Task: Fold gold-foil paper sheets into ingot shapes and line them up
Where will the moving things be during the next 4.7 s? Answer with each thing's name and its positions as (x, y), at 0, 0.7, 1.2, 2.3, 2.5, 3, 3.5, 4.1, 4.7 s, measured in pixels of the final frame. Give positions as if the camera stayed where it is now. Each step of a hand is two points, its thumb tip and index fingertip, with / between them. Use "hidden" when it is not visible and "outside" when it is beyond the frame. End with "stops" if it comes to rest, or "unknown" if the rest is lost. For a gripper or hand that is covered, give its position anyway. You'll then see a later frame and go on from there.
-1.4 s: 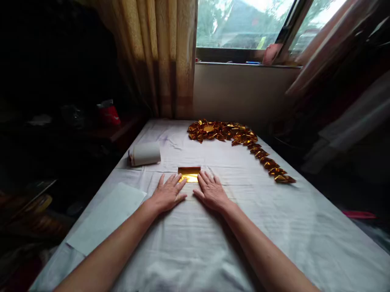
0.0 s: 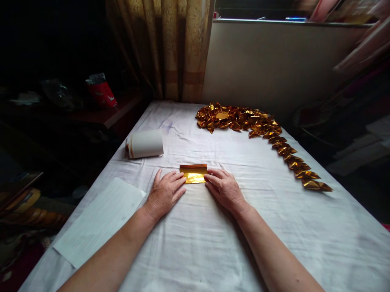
left hand: (184, 188)/(187, 180) (181, 179)/(183, 182) (186, 182)/(185, 184) (184, 178)/(184, 180) (184, 179)/(183, 178) (187, 180)/(189, 179) (205, 204)/(206, 184) (200, 204)/(201, 185) (186, 203)/(189, 185)
right hand: (207, 181)/(203, 177) (205, 181)/(202, 177) (209, 183)/(207, 184) (209, 178)/(210, 184) (209, 179)/(210, 184) (209, 180)/(207, 180) (209, 180)/(207, 181) (209, 179)/(207, 181) (212, 178)/(207, 175)

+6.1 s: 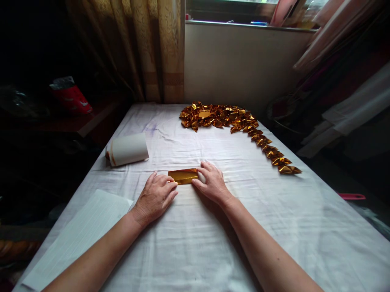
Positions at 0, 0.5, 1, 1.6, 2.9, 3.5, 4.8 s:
left hand: (176, 190)/(178, 186) (171, 178)/(168, 168) (183, 187)/(183, 174) (170, 180)/(178, 174) (180, 193)/(180, 193) (177, 188)/(177, 182) (195, 204)/(194, 186)
right hand: (194, 179)/(194, 171) (198, 179)/(197, 179) (199, 174)/(197, 174) (193, 178)/(193, 165) (197, 188)/(193, 188) (196, 180)/(200, 182) (194, 181)/(198, 179)

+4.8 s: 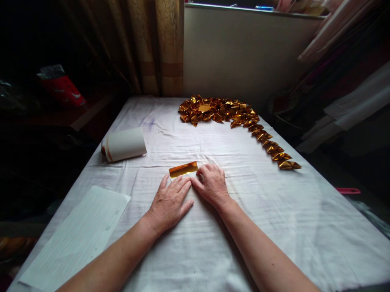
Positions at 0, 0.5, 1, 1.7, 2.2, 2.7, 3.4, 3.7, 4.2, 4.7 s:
gold-foil paper sheet: (183, 172) (184, 172) (184, 173) (185, 164) (186, 165) (185, 165) (186, 165) (186, 163) (191, 166) (189, 172)
left hand: (193, 200)/(193, 182) (185, 203)/(186, 185) (172, 206)/(179, 189) (188, 188)/(187, 173) (183, 200)/(178, 178) (177, 178)/(174, 170) (176, 175)/(175, 170) (176, 175)/(176, 175) (177, 174)/(178, 171) (177, 170)/(170, 154)
right hand: (193, 177)/(197, 175) (198, 176)/(197, 176) (197, 175)/(197, 176) (193, 174)/(188, 167) (197, 185)/(197, 168) (195, 187)/(196, 168) (200, 179)/(200, 162) (202, 178)/(200, 162) (203, 173)/(203, 159) (205, 169)/(203, 171)

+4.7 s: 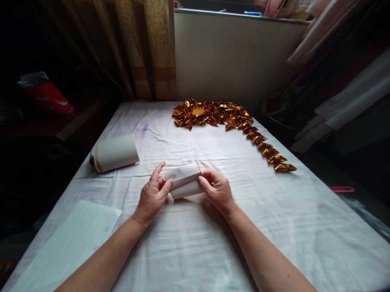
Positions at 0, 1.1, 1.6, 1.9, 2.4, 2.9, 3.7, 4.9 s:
left hand: (171, 180)/(164, 162) (182, 193)/(184, 183) (179, 188)/(181, 189) (175, 181)/(176, 177) (180, 190)/(183, 180) (182, 192)/(184, 180) (185, 196)/(185, 182) (172, 212)/(176, 187)
right hand: (200, 177)/(199, 179) (200, 187)/(193, 178) (197, 185)/(192, 185) (196, 177)/(194, 181) (194, 176)/(196, 180) (194, 175)/(197, 179) (187, 180)/(195, 177) (197, 178)/(194, 177)

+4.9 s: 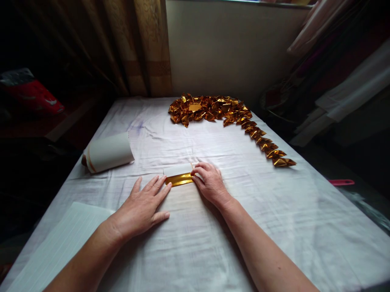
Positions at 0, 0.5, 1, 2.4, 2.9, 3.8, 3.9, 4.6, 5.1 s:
left hand: (168, 211)/(172, 186) (176, 214)/(175, 184) (176, 212)/(175, 182) (175, 195)/(177, 184) (174, 183)/(172, 182) (171, 180)/(171, 180) (171, 179)/(170, 180) stops
right hand: (194, 176)/(191, 175) (185, 183)/(179, 170) (187, 190)/(189, 170) (192, 180)/(187, 172) (183, 184)/(178, 178) (179, 180)/(180, 182) (179, 177)/(180, 180) (179, 176)/(180, 177) (176, 177)/(180, 179)

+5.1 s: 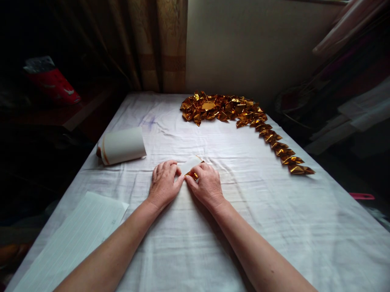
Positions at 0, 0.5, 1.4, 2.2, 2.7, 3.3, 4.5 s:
left hand: (182, 175)/(180, 175) (179, 176)/(180, 176) (190, 179)/(192, 176) (175, 178)/(176, 178) (184, 180)/(178, 180) stops
right hand: (187, 176)/(191, 178) (193, 176)/(191, 178) (205, 175)/(196, 173) (196, 179)/(192, 180) (195, 182)/(192, 180) (194, 176)/(195, 179) (189, 175)/(195, 178)

